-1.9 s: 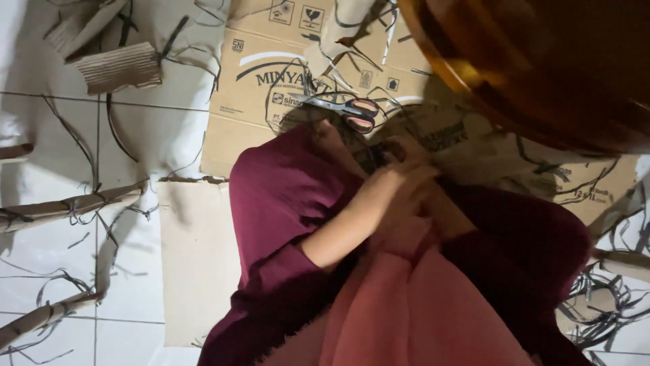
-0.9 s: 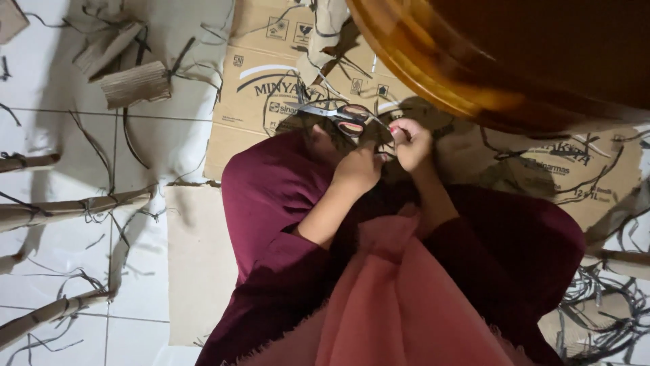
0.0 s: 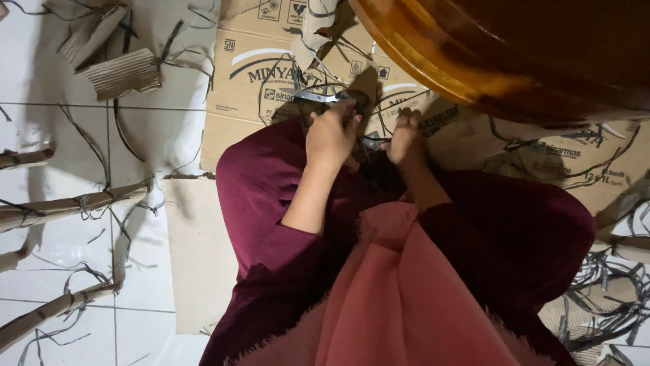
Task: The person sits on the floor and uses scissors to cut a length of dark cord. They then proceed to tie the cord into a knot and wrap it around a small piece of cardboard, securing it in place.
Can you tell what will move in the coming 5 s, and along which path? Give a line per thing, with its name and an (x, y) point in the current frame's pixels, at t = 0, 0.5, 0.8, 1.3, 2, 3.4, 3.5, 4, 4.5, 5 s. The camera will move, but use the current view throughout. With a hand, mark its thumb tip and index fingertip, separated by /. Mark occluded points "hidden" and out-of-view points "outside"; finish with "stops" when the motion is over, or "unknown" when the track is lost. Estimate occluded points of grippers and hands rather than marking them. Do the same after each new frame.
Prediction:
dark plastic cord: (376, 140) (378, 120) (378, 121) (394, 130) (508, 143) (480, 126) (474, 133) (480, 133) (493, 109) (502, 96)
left hand: (356, 118)/(353, 107) (383, 122)/(378, 118) (374, 111)/(380, 113) (373, 125)/(363, 105) (486, 173)/(494, 152) (429, 134)/(418, 119) (433, 139)/(426, 130) (432, 149)/(428, 133) (422, 132)/(406, 113) (565, 234)/(613, 209)
right hand: (381, 144)/(403, 115) (375, 127)/(380, 117) (390, 129)/(388, 121) (431, 150)/(425, 144) (505, 164)/(519, 127) (464, 134)/(471, 126) (456, 138)/(466, 131) (458, 145)/(469, 138) (503, 112)/(507, 109) (516, 95)/(516, 92)

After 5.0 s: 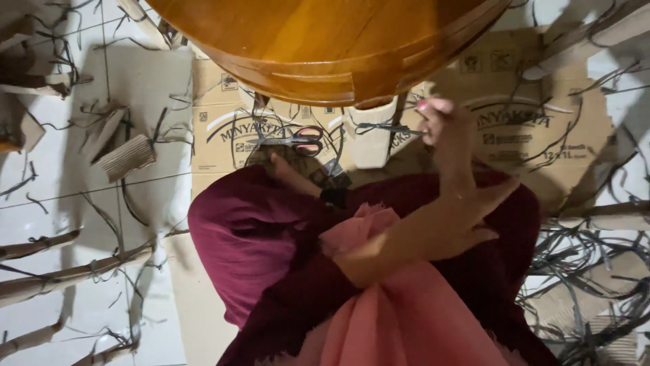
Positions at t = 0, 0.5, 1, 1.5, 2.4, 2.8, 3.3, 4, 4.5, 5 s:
dark plastic cord: (414, 108) (412, 114) (342, 137) (388, 148) (385, 153) (388, 150) (384, 156) (475, 142) (477, 118) (456, 130)
left hand: (490, 216)/(516, 183) (340, 142)/(311, 113) (336, 143)/(337, 137) (366, 157)/(369, 157) (371, 156)/(381, 151) (382, 156)/(385, 152) (375, 157)/(376, 156) (443, 143)/(448, 126) (448, 123)/(440, 128) (455, 130)/(456, 124)
right hand: (424, 105)/(426, 102) (392, 111)/(387, 107) (390, 116)/(392, 127) (389, 141)/(395, 145) (386, 158)/(388, 159) (391, 160)/(388, 163) (381, 162)/(384, 160) (548, 120)/(557, 126) (534, 109)/(537, 114) (462, 123)/(465, 113)

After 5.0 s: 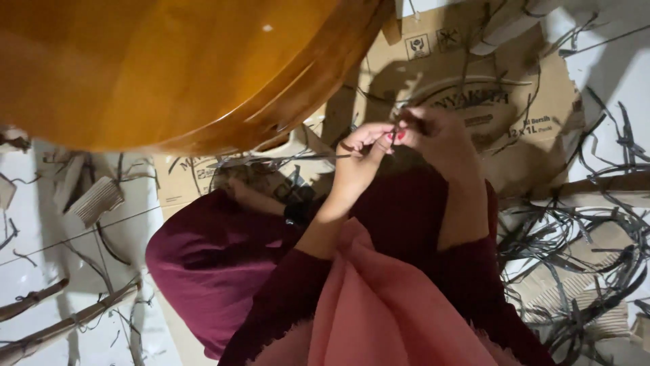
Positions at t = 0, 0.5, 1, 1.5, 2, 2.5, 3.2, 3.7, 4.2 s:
dark plastic cord: (394, 132) (361, 160) (306, 187) (304, 180) (311, 192) (323, 199) (296, 211) (288, 220) (304, 218)
left hand: (394, 133)/(395, 126) (361, 173)/(362, 165) (303, 201)/(290, 186) (297, 196)/(291, 190) (293, 201)/(300, 199) (303, 200)/(310, 196) (303, 222)/(308, 216) (284, 227)/(280, 221) (285, 230)/(290, 226)
right hand: (397, 126)/(401, 113) (353, 144)/(360, 147) (299, 194)/(304, 195) (326, 178)/(333, 174) (315, 186)/(322, 169) (326, 179)/(323, 171) (286, 244)/(287, 249) (298, 227)/(297, 231) (320, 200)/(319, 195)

